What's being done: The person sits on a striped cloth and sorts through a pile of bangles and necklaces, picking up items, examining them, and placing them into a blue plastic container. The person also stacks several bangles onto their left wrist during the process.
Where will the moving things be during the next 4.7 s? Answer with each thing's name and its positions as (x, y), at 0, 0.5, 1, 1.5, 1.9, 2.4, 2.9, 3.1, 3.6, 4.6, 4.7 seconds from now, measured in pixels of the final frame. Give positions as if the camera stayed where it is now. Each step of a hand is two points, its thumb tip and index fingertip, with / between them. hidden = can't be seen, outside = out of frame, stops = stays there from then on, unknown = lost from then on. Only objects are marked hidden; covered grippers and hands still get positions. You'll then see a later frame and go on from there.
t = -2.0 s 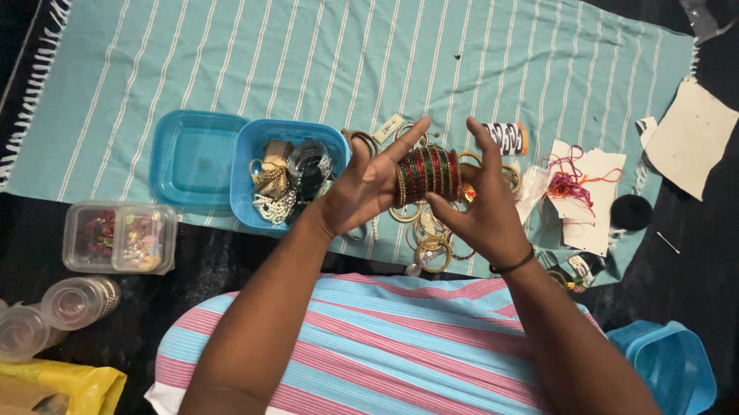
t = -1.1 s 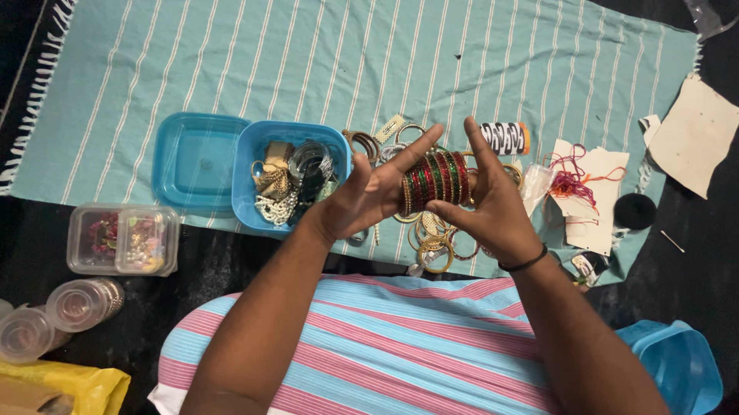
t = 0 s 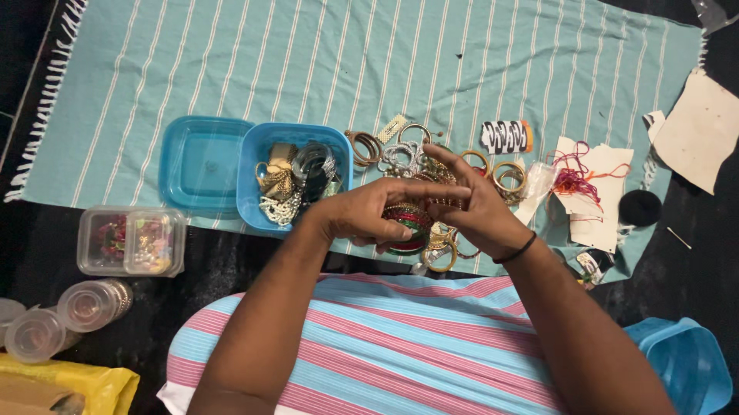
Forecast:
stack of red and green bangles: (423, 207) (430, 198) (437, 186) (431, 178) (466, 170) (463, 172) (448, 169) (442, 170) (442, 175) stops
left hand: (402, 238)/(464, 193) (414, 226)/(452, 178) (410, 191)/(445, 166) (402, 174)/(426, 129) (381, 171)/(368, 128) (393, 196)/(378, 146) (402, 152)/(393, 139) (407, 153)/(403, 135) (420, 194)/(409, 120) stops
right hand: (432, 216)/(429, 150) (435, 210)/(431, 146) (441, 186)/(449, 154) (460, 172)/(467, 152) (475, 164)/(490, 152) (468, 168)/(490, 154) (438, 180)/(468, 148) (436, 188)/(463, 149) (440, 205)/(454, 143) (424, 196)/(452, 139) (424, 197)/(451, 140)

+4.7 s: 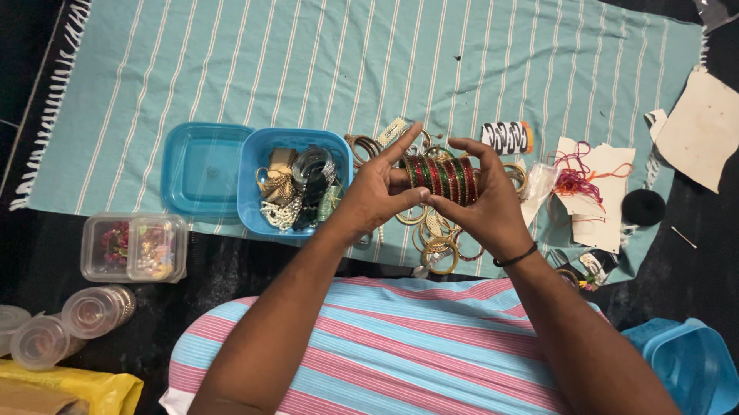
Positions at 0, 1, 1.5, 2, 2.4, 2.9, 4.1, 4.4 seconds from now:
stack of red and green bangles: (440, 180) (435, 198) (439, 191) (440, 185) (437, 188) (447, 176) stops
left hand: (427, 195)/(414, 121) (404, 215)/(446, 174) (404, 192)/(436, 138) (396, 189)/(425, 137) (398, 191)/(424, 134) (387, 173)/(418, 134) (426, 196)/(418, 132) (427, 193)/(417, 129)
right hand: (427, 200)/(453, 142) (435, 213)/(438, 165) (434, 207)/(444, 169) (439, 195)/(452, 166) (435, 203)/(447, 172) (456, 179)/(475, 161) (432, 208)/(458, 125) (430, 201)/(461, 124)

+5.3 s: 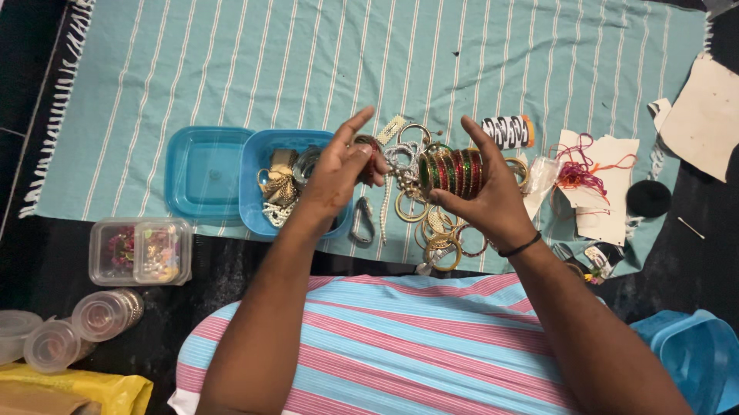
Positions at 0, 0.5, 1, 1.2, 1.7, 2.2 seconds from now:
stack of red and green bangles: (451, 172) (456, 171) (449, 174) (446, 172) (431, 175) (417, 163)
small bunch of red and green bangles: (367, 160) (387, 171) (396, 196) (399, 206) stops
left hand: (369, 147)/(372, 111) (396, 174)/(391, 133) (393, 203)/(400, 190) (403, 172)/(400, 139) (350, 150)/(408, 131) (327, 156)/(402, 119)
right hand: (432, 199)/(466, 120) (437, 194)/(472, 118) (430, 196)/(463, 125) (425, 201)/(459, 125) (423, 216)/(457, 116) (446, 201)/(469, 121)

